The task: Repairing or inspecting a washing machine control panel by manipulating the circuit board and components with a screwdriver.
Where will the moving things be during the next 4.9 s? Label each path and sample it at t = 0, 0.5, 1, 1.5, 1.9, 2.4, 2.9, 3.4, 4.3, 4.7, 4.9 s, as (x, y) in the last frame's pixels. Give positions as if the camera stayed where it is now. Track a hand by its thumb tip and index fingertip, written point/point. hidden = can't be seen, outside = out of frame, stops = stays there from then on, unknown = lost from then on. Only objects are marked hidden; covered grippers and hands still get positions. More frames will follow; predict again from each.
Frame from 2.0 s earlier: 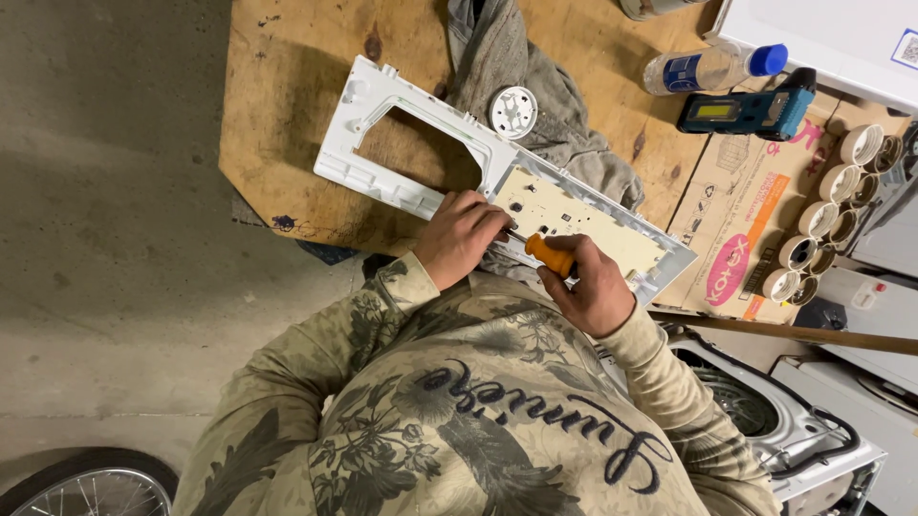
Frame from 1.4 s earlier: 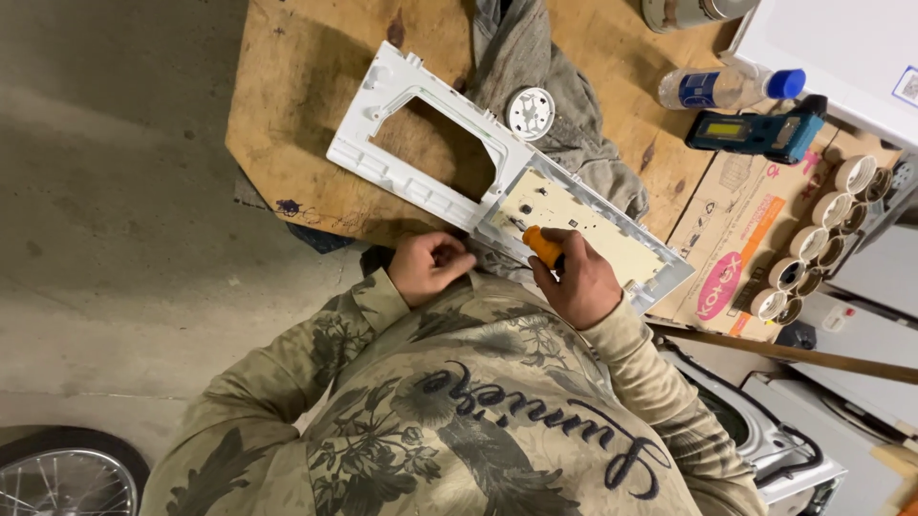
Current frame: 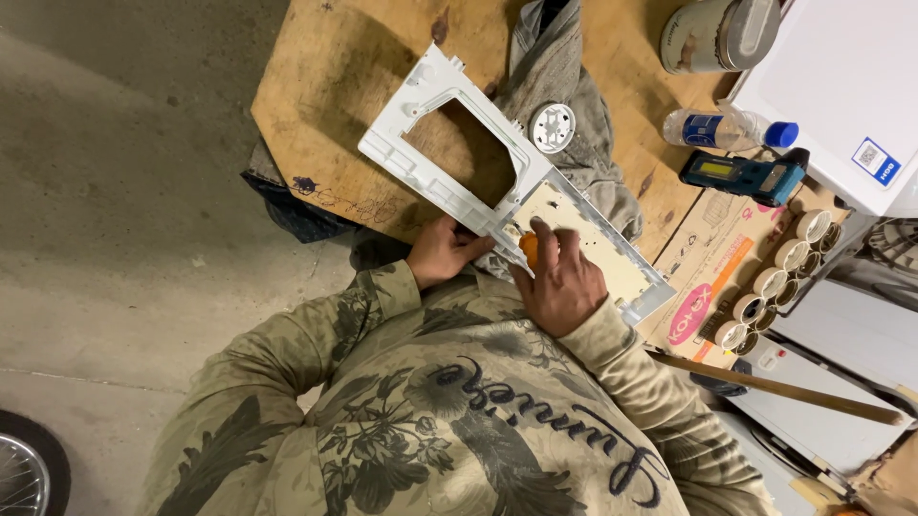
stubby orange screwdriver: (529, 248) (528, 241) (525, 239) (524, 238) (521, 238) (532, 240) (539, 243) (529, 239) (555, 239) (570, 238) (715, 262)
right hand: (514, 269)/(537, 222) (522, 259)/(536, 222) (519, 256)/(532, 215) (525, 260)/(530, 216) (517, 252)/(522, 213) (528, 256)/(530, 237) (530, 233)/(548, 226) (519, 251)/(541, 235) (531, 240)/(533, 254) (557, 248)/(559, 240) (699, 268)/(719, 248)

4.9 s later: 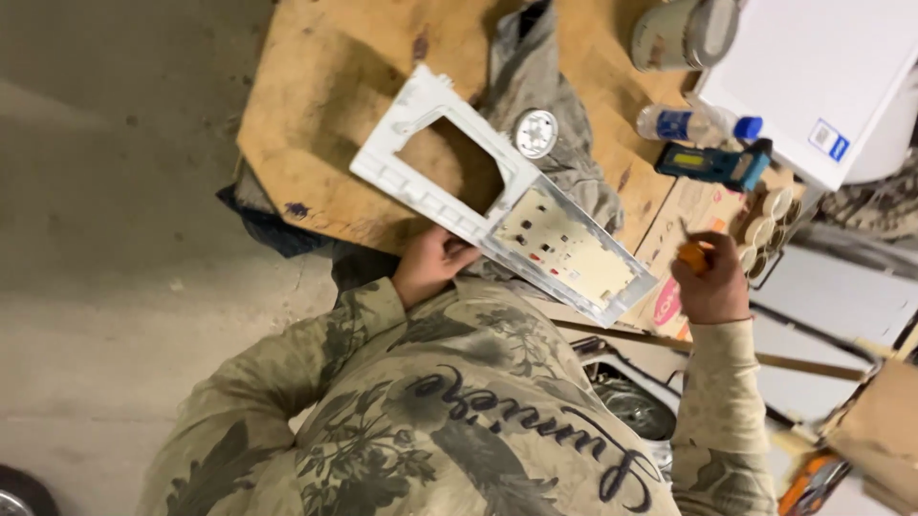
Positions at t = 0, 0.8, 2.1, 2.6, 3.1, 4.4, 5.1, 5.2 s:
white washing machine control panel: (502, 208) (518, 215) (577, 255) (556, 239) (561, 228) stops
stubby orange screwdriver: (691, 254) (668, 267) (680, 274) stops
round white dial knob with black face: (535, 133) (535, 133) (535, 133) (535, 133) (535, 133) (537, 125) (576, 307) (576, 308)
left hand: (479, 254)/(474, 230) (452, 271)/(455, 258) (402, 194)/(394, 130) (427, 187)/(400, 131) (449, 172)/(418, 117) (534, 138)/(542, 103) (578, 317)/(575, 291) (582, 323)/(582, 289)
right hand: (677, 260)/(694, 240) (655, 272)/(676, 259) (658, 285)/(637, 284) (634, 276)/(621, 293) (635, 278)/(622, 284) (614, 330)/(607, 334) (582, 347)/(597, 288) (574, 346)/(587, 291)

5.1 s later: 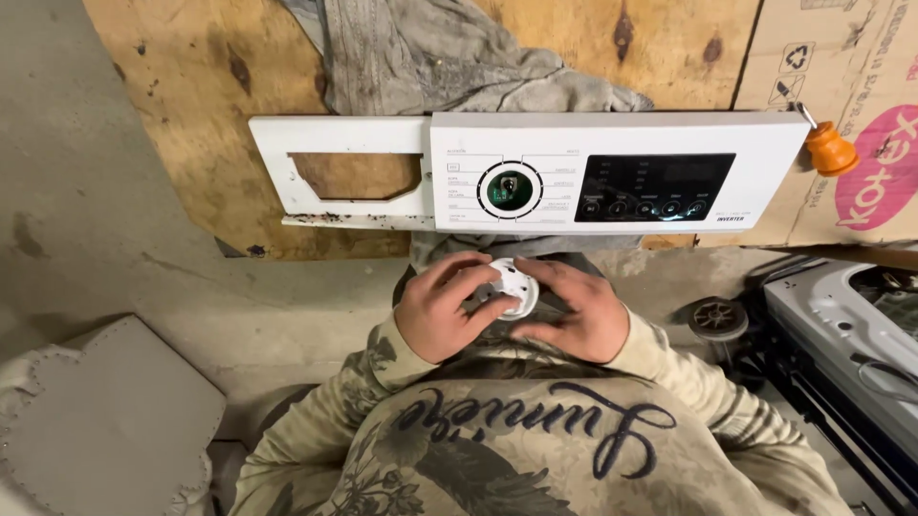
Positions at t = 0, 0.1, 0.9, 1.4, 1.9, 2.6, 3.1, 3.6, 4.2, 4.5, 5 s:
round white dial knob with black face: (509, 288) (511, 289) (519, 306) (522, 302) (521, 283) (521, 250) (523, 218) (522, 201) (517, 242) (519, 280) (531, 307)
left hand: (508, 304)/(495, 272) (507, 312)/(495, 270) (506, 336)/(508, 310) (503, 330)/(501, 295) (493, 308)/(492, 284) (474, 245)/(478, 229) (489, 232)/(485, 188) (475, 207)/(482, 173) (478, 254)/(481, 221) (506, 310)/(481, 281) (517, 340)/(497, 314)
right hand: (520, 340)/(522, 262) (518, 337)/(522, 264) (540, 341)/(541, 282) (552, 317)/(555, 282) (552, 287)/(556, 264) (549, 265)/(557, 239) (551, 245)/(560, 213) (550, 230)/(556, 195) (543, 266)/(551, 238) (553, 301)/(559, 283) (564, 321)/(570, 308)

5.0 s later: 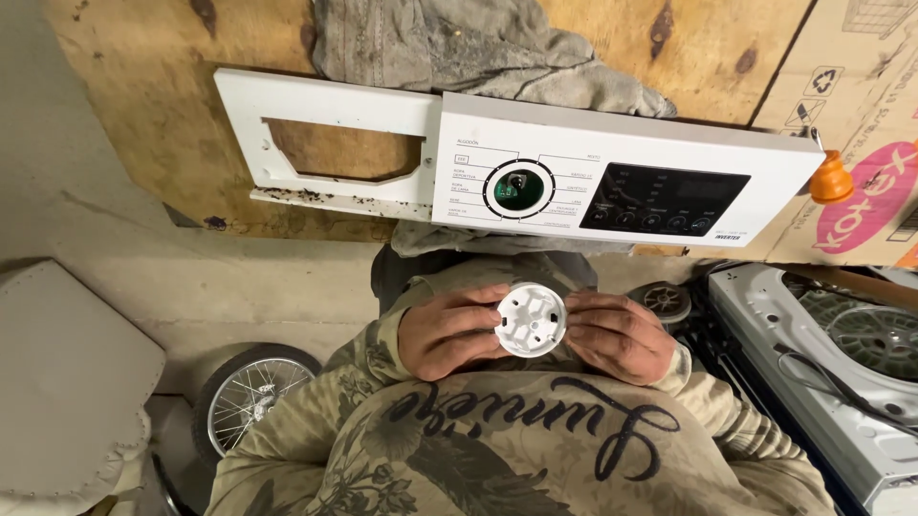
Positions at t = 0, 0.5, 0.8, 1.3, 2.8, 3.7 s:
round white dial knob with black face: (531, 320) (530, 321) (529, 316) (531, 296) (527, 209) (531, 196)
left hand: (515, 354)/(499, 330) (495, 347)/(498, 332) (502, 350)/(497, 326) (503, 312)/(493, 295) (497, 231)/(494, 191) (485, 195)/(484, 165)
right hand: (561, 334)/(573, 326) (561, 335)/(573, 329) (560, 336)/(577, 323) (556, 315)/(572, 295) (557, 244)/(565, 210) (574, 226)/(582, 204)

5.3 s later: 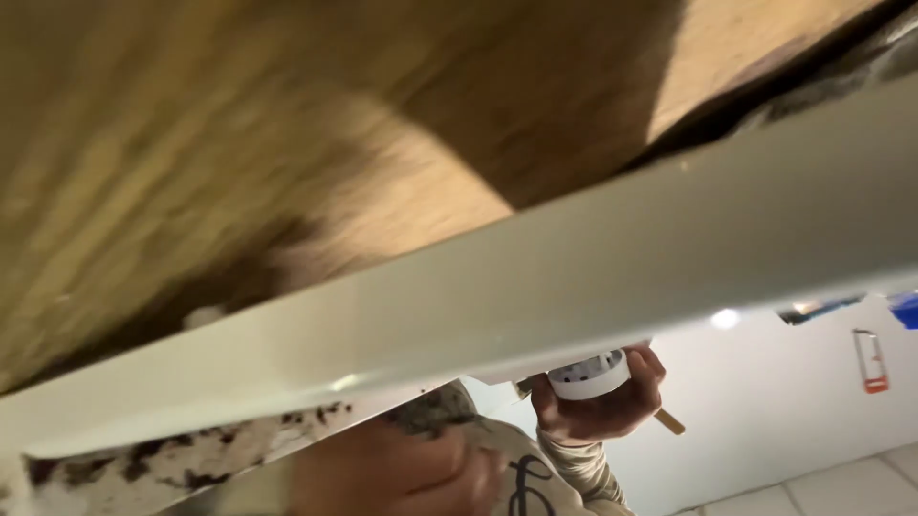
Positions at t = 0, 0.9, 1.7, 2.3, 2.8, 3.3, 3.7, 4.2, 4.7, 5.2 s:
white washing machine control panel: (531, 301) hidden (563, 400) (501, 315) (512, 267) (499, 166) (492, 151) (494, 165) (538, 279) (528, 286)
round white dial knob with black face: (588, 376) (597, 365) (596, 350) (546, 342) (526, 290) (491, 226) (490, 216) (497, 229) (527, 311) (527, 323)
right hand: (534, 363)/(637, 358) (553, 362)/(642, 328) (534, 379)/(643, 335) (551, 343)/(628, 300) (505, 278)/(568, 260) (504, 127)/(512, 127) (509, 121)/(517, 122) (501, 161)/(524, 152) (516, 317)/(568, 301) (522, 337)/(572, 315)

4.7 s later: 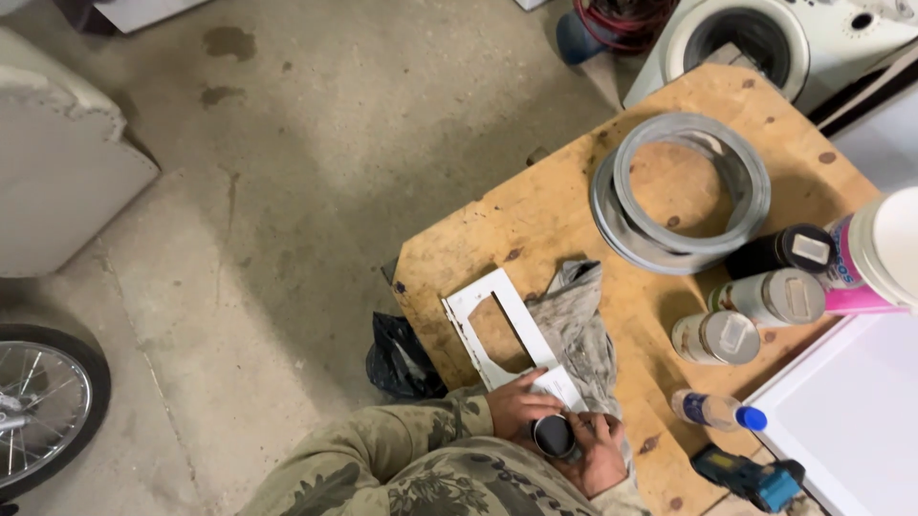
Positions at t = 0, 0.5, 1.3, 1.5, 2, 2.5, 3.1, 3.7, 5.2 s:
white washing machine control panel: (545, 384) (543, 387) (547, 389) (547, 389) (548, 388) (550, 394) (556, 411) (571, 433) (579, 445)
left hand: (539, 449)/(557, 415) (540, 453)/(556, 415) (544, 452)/(562, 413) (545, 449)/(561, 411) (545, 448)/(562, 409) (545, 452)/(559, 410) (540, 452)/(563, 408) (554, 457)/(572, 414) (551, 455)/(586, 415)
right hand: (554, 463)/(566, 410) (558, 476)/(568, 417) (556, 466)/(568, 413) (558, 468)/(570, 414) (557, 468)/(568, 413) (552, 468)/(567, 412) (553, 471)/(571, 415) outside/(634, 474) outside/(628, 474)

